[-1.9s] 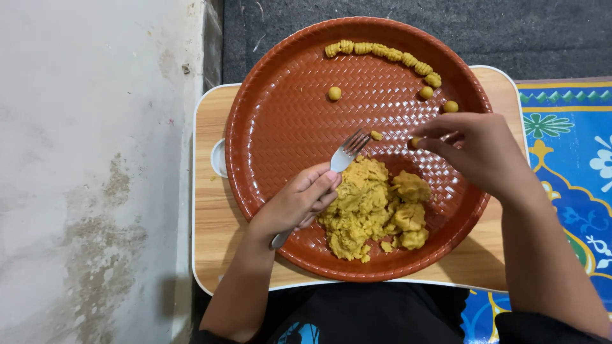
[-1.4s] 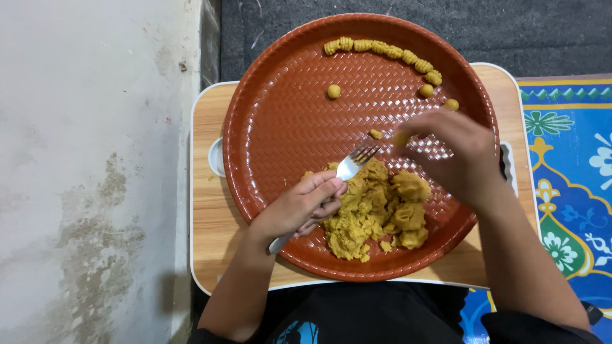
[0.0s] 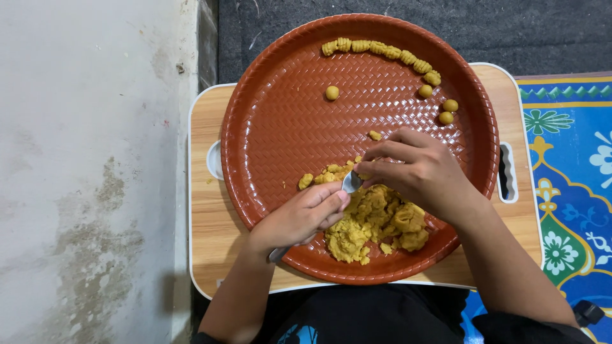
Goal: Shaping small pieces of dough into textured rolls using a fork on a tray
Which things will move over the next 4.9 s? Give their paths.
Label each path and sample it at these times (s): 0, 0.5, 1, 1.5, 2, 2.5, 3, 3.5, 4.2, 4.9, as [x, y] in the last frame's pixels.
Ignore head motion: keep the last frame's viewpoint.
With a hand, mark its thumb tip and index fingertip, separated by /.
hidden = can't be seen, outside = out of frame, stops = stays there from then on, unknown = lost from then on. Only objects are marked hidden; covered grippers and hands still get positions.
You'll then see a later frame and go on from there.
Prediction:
small yellow dough ball: [363, 175] [366, 165] [368, 162] [366, 165] [371, 164] [375, 160] [377, 161] [374, 162] [377, 177] [375, 175]
left hand: [347, 192]/[349, 210] [348, 189]/[345, 208] [349, 186]/[346, 207] [349, 187]/[358, 199] [354, 189]/[357, 203] [357, 190]/[360, 200] [358, 192]/[355, 206] [356, 191]/[352, 208] [349, 199]/[347, 216] [355, 197]/[351, 215]
right hand: [374, 175]/[360, 165] [372, 164]/[363, 148] [369, 165]/[364, 149] [361, 188]/[353, 158] [368, 186]/[358, 153] [365, 168]/[364, 151] [370, 165]/[366, 157] [372, 163]/[364, 154] [380, 189]/[370, 167] [370, 186]/[362, 169]

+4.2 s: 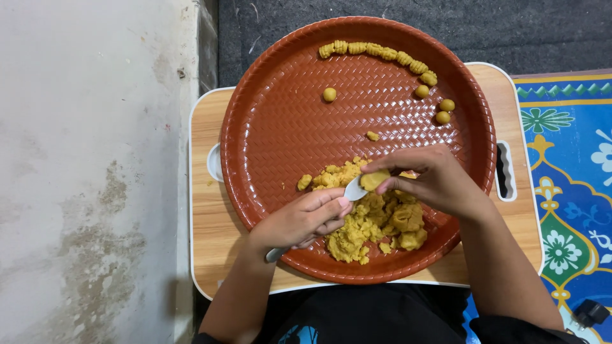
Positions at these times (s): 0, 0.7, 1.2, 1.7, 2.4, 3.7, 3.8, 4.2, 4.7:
small yellow dough ball: [374, 179] [372, 176] [376, 164] [379, 162] [378, 166] [380, 182] stops
left hand: [346, 200]/[345, 217] [352, 199]/[349, 216] [356, 193]/[354, 209] [358, 194]/[354, 210] [358, 196]/[356, 212] [348, 204]/[346, 221] [348, 205]/[347, 221] [346, 204]/[341, 220] [347, 206]/[341, 222]
right hand: [377, 190]/[366, 169] [367, 188]/[359, 170] [362, 183]/[360, 146] [364, 168]/[359, 161] [373, 160]/[361, 162] [382, 202]/[372, 171] stops

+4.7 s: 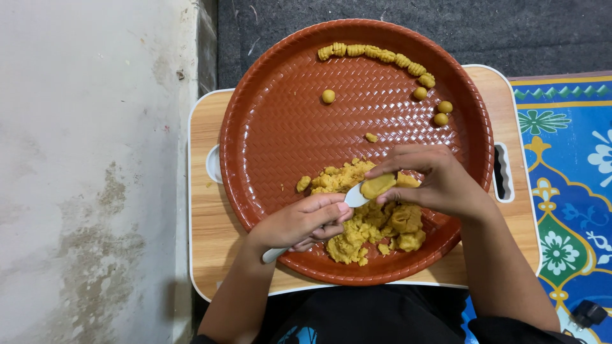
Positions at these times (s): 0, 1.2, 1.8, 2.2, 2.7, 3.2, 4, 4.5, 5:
metal fork: [349, 201] [351, 186] [354, 187] [353, 188] [352, 191] [347, 194] [333, 176] stops
small yellow dough ball: [378, 184] [374, 160] [378, 160] [378, 162] [376, 166] [374, 176] [352, 148] stops
left hand: [346, 207]/[340, 223] [352, 192]/[350, 208] [356, 195]/[358, 208] [356, 196]/[358, 209] [352, 198]/[353, 212] [346, 200]/[339, 217] [333, 178]/[334, 198] stops
right hand: [382, 204]/[369, 173] [370, 172]/[368, 134] [363, 171]/[363, 167] [367, 170]/[364, 170] [373, 166]/[366, 167] [387, 177]/[377, 157] [349, 210]/[331, 158] [355, 213]/[337, 153] [358, 206]/[340, 148]

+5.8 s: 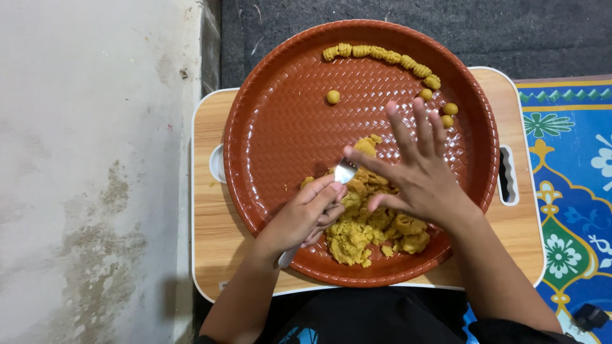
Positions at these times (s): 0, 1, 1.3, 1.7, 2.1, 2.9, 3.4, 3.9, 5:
metal fork: [340, 178] [322, 165] [322, 166] [327, 169] [328, 168] [327, 167] [336, 174] [339, 178] [341, 186]
small yellow dough ball: [364, 149] [374, 148] [373, 147] [373, 148] [386, 156] hidden hidden hidden hidden
small yellow dough ball: [447, 121] [447, 121] [447, 121] [447, 121] [447, 121] [447, 121] [443, 120] [387, 153] [360, 167]
left hand: [337, 183]/[340, 202] [322, 169]/[324, 190] [322, 169]/[325, 188] [327, 173]/[329, 193] [327, 173]/[327, 193] [324, 170]/[326, 191] [334, 180]/[333, 199] [337, 184]/[336, 201] [338, 190]/[345, 203]
right hand: [364, 207]/[345, 148] [402, 135]/[402, 117] [368, 158]/[380, 138] [370, 156]/[369, 142] [401, 151]/[379, 144] [395, 229]/[368, 183] [438, 124]/[439, 113] [382, 160]/[378, 143] [369, 186]/[351, 156]

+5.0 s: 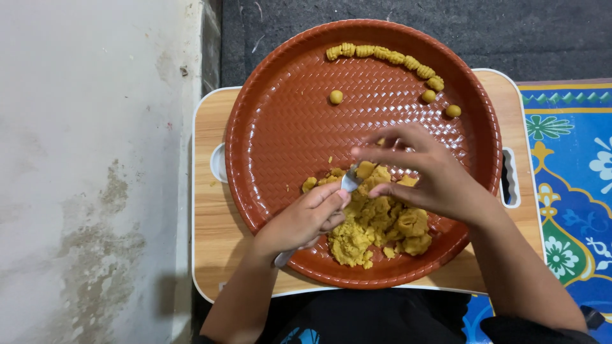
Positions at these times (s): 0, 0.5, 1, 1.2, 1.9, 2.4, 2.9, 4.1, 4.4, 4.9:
metal fork: [345, 188] [350, 190] [351, 192] [352, 192] [352, 190] [353, 190] [355, 190] [351, 195] [353, 199] [358, 192]
small yellow dough ball: [365, 170] [369, 169] [373, 175] [372, 174] [371, 173] [377, 168] [377, 169] [379, 174] [382, 181] [382, 167]
left hand: [342, 193]/[349, 205] [351, 196]/[346, 213] [350, 198]/[354, 214] [350, 197]/[363, 206] [351, 195]/[352, 212] [353, 196]/[349, 213] [354, 197]/[352, 215] [351, 201]/[346, 217] [350, 204]/[344, 222] [357, 198]/[356, 215]
right hand: [374, 189]/[357, 159] [359, 179]/[354, 160] [365, 188]/[358, 172] [368, 188]/[359, 171] [373, 176]/[362, 169] [370, 177]/[366, 167] [374, 174]/[373, 149] [385, 185]/[366, 151] [385, 196]/[371, 172] [370, 182]/[362, 162]

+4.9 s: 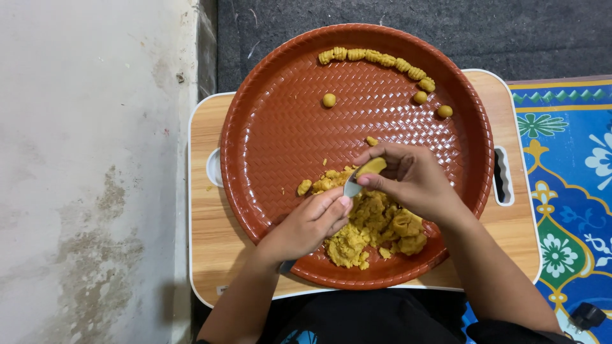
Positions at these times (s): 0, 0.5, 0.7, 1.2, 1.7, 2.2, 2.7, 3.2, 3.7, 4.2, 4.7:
metal fork: [349, 194] [350, 194] [350, 192] [350, 193] [349, 196] [349, 194] [350, 193] [327, 178] stops
small yellow dough ball: [371, 168] [374, 168] [374, 166] [369, 173] [372, 176] [371, 168] [373, 167] [346, 151] [345, 151] [347, 151] [349, 148]
left hand: [348, 200]/[348, 217] [354, 199]/[353, 215] [352, 199]/[353, 214] [351, 201]/[352, 216] [348, 201]/[348, 218] [349, 197]/[348, 216] [351, 199]/[347, 217] [327, 184]/[330, 203] stops
right hand: [361, 183]/[353, 164] [362, 175]/[357, 165] [363, 174]/[357, 163] [371, 165]/[357, 163] [383, 163]/[360, 166] [368, 175]/[355, 164] [360, 178]/[355, 161] [339, 219]/[323, 171] [340, 210]/[324, 161] [344, 210]/[326, 158] [347, 208]/[331, 150]

